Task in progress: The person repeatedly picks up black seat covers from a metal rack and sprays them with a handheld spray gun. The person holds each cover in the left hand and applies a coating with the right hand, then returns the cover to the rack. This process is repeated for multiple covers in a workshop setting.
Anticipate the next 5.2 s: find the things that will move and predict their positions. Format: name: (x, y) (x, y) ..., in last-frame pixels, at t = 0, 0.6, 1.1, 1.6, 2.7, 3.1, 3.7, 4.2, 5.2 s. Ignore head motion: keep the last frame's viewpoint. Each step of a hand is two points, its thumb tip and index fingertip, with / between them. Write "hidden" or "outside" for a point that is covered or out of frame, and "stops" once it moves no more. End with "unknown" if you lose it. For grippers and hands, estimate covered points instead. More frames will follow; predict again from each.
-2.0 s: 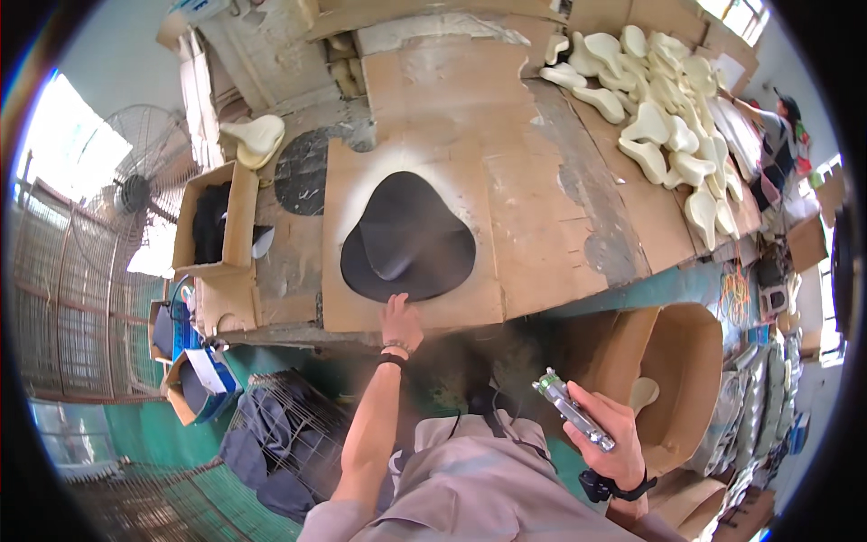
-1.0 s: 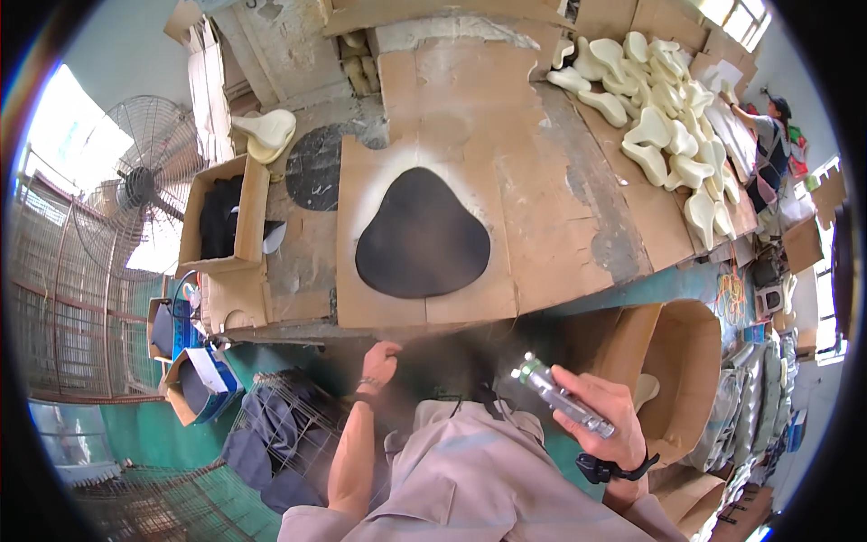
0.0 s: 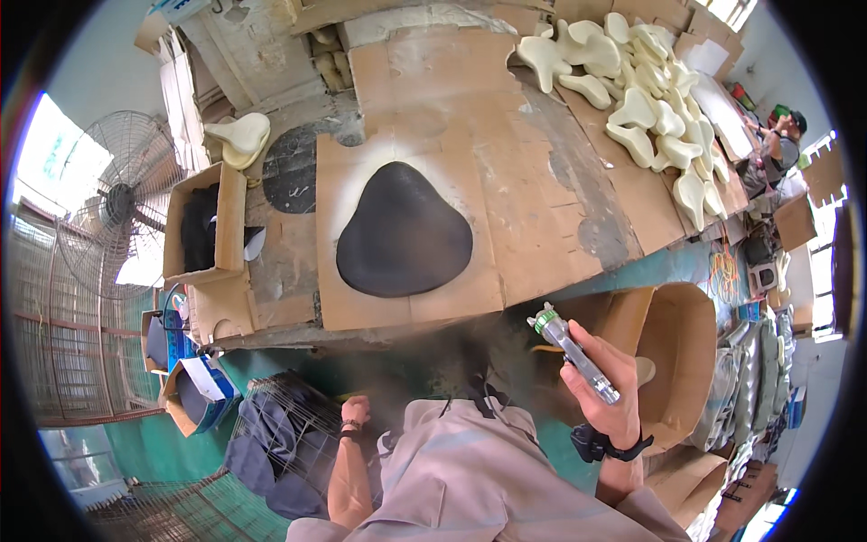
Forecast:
metal spray gun: (572, 352) (578, 373) (567, 402) (599, 404) (607, 407) (590, 367) (534, 373) (426, 482) (422, 494)
black seat cover: (404, 234) (404, 234) (404, 234) (404, 234) (422, 229) (413, 167) (282, 463) outside (448, 529)
left hand: (361, 405)/(367, 399) (374, 417)/(379, 415) (373, 407)/(377, 402) (356, 331)/(358, 321) (356, 271)/(348, 267) (322, 198)/(325, 182) (320, 472)/(310, 453) outside (475, 503)/(472, 502)
right hand: (569, 368)/(577, 325) (573, 397)/(575, 350) (568, 418)/(568, 374) (598, 420)/(601, 376) (600, 423)/(609, 384) (588, 383)/(590, 346) (542, 385)/(518, 364) (440, 486)/(410, 479) (432, 498)/(410, 490)

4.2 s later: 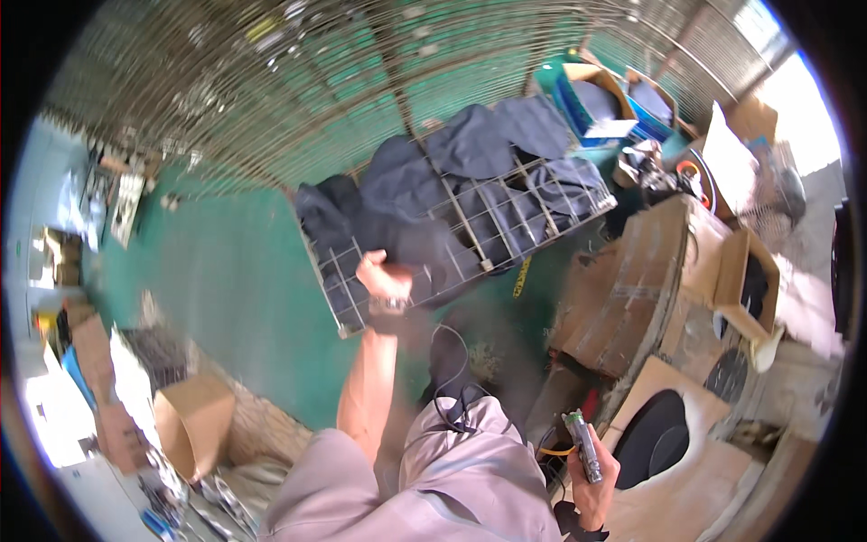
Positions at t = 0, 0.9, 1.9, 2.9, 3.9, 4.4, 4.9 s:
metal spray gun: (584, 446) (540, 403) outside outside outside outside outside
black seat cover: (406, 251) (356, 277) hidden hidden hidden hidden hidden
black seat cover: (652, 438) (652, 438) (652, 438) (666, 456) (679, 476) stops
left hand: (377, 253)/(382, 240) (366, 319)/(367, 315) (488, 312)/(489, 315) (614, 406)/(617, 416) (611, 400)/(612, 409) (511, 302)/(511, 300) (540, 317)/(539, 321)
right hand: (574, 455)/(588, 427) (534, 413)/(543, 387) outside outside outside outside outside

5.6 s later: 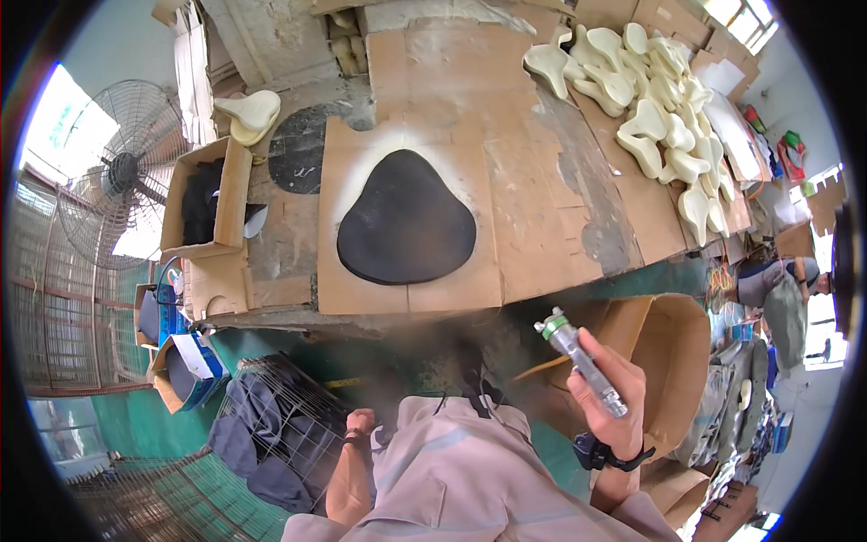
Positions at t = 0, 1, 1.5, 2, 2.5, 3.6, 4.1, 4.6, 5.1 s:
metal spray gun: (581, 362) (572, 395) (572, 412) (599, 391) (572, 371) (416, 421) (424, 425) (601, 391) (624, 452)
black seat cover: (405, 222) (405, 222) (405, 222) (409, 221) (399, 160) (352, 508) (372, 487) hidden hidden
left hand: (367, 412)/(372, 409) (369, 391)/(373, 390) (351, 275)/(348, 266) (356, 254)/(349, 250) (347, 165)/(354, 157) (374, 522)/(370, 519) (402, 448)/(406, 446) (337, 377)/(336, 373) (381, 347)/(383, 341)
right hand: (574, 381)/(585, 332) (567, 415)/(579, 370) (575, 429)/(575, 386) (591, 407)/(603, 365) (567, 386)/(573, 346) (428, 427)/(401, 416) (435, 434)/(403, 417) (592, 408)/(607, 365) (603, 464)/(634, 427)

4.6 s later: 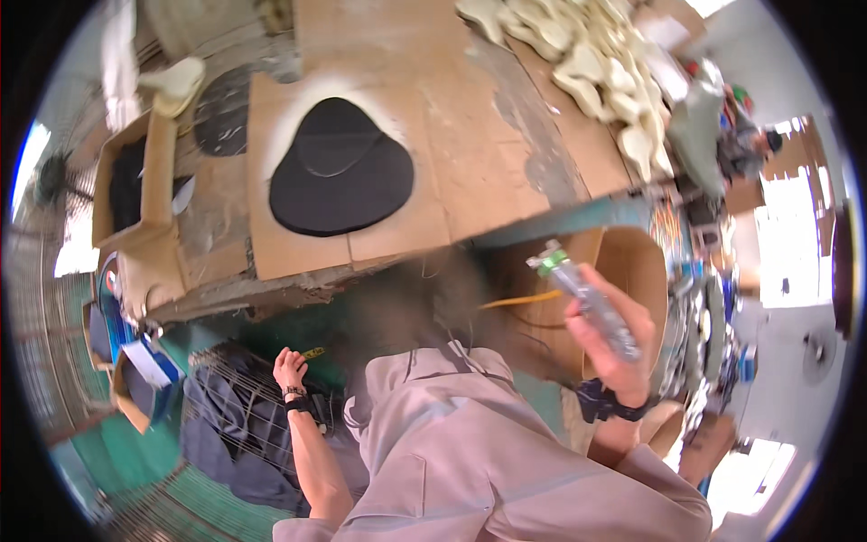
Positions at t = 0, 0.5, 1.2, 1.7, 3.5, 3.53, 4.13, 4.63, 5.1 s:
metal spray gun: (585, 301) (622, 366) (550, 337) (541, 294) (558, 294) (557, 289) (570, 296) (579, 304) (583, 319)
black seat cover: (340, 172) (340, 172) (340, 166) (342, 163) (353, 139) stops
left hand: (288, 351)/(287, 347) (327, 308)/(328, 302) (319, 254)/(326, 240) (322, 243)/(326, 239) (301, 313)/(302, 298) (300, 321)/(301, 307) (319, 370)/(320, 368) (288, 255)/(286, 248) (296, 231)/(285, 222)
right hand: (578, 321)/(586, 271) (603, 383)/(626, 338) (547, 360)/(551, 308) (537, 315)/(542, 261) (557, 317)/(557, 261) (556, 316)/(555, 260) (566, 319)/(567, 263) (572, 327)/(574, 280) (580, 339)/(584, 290)

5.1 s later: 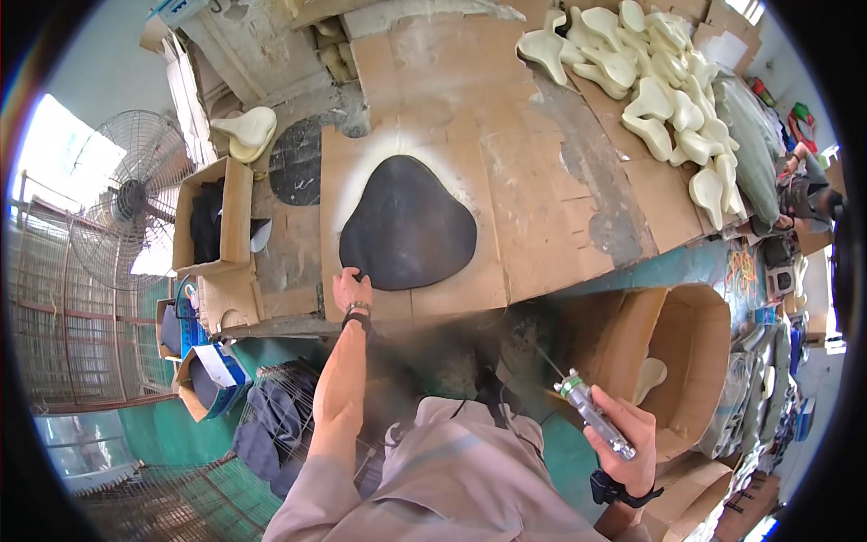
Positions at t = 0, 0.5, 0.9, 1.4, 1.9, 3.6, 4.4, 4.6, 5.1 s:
metal spray gun: (595, 415) (587, 394) (546, 379) (430, 390) (372, 432) (445, 414) (589, 428) (593, 422) (549, 421)
black seat cover: (406, 228) (397, 228) (214, 262) (249, 493) (334, 513) (333, 450) hidden hidden hidden
left hand: (365, 281)/(355, 272) (361, 253)/(361, 252) (248, 286)/(238, 254) (305, 484)/(289, 470) (349, 516)/(352, 513) (373, 420)/(374, 426) (409, 310)/(411, 305) stops
right hand: (589, 431)/(599, 388) (579, 411)/(587, 365) (543, 394)/(541, 354) (441, 402)/(412, 378) (381, 438)/(357, 424) (454, 428)/(436, 394) (583, 444)/(593, 403) (587, 440)/(598, 397) (556, 442)/(550, 397)

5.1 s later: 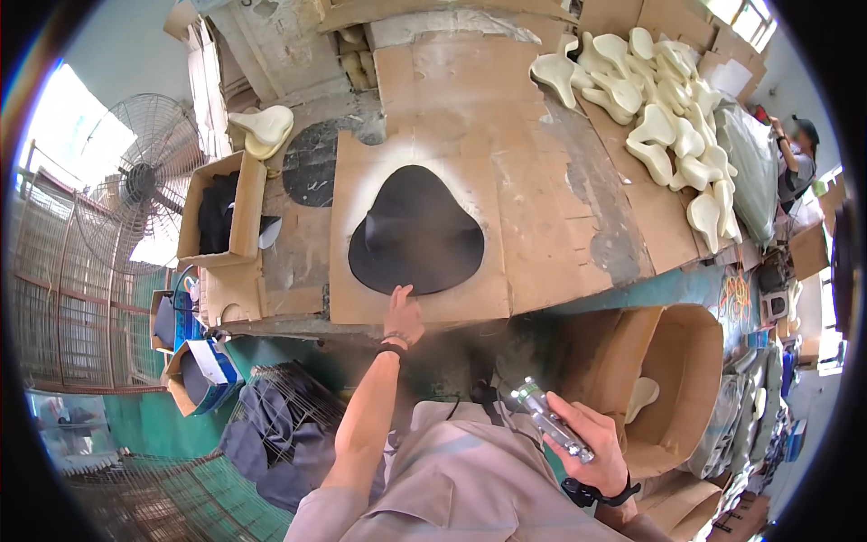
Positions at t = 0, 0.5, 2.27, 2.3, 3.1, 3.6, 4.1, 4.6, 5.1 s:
metal spray gun: (551, 420) (566, 389) (559, 410) (565, 409) (568, 363) (551, 405) (571, 408) (569, 376) (560, 408)
black seat cover: (416, 236) (394, 247) (407, 235) stops
left hand: (414, 321)/(417, 317) (417, 317)/(417, 305) (374, 401)/(376, 400) (374, 402)/(376, 400) (373, 414)/(374, 411) (377, 415)/(380, 412) (377, 414)/(379, 408) (377, 404)/(380, 402) (358, 326)/(361, 319)
right hand: (557, 442)/(554, 396) (569, 414)/(576, 379) (562, 433)/(555, 382) (567, 432)/(563, 382) (563, 383)/(567, 339) (556, 422)/(549, 375) (571, 421)/(573, 376) (567, 399)/(573, 348) (556, 430)/(558, 387)

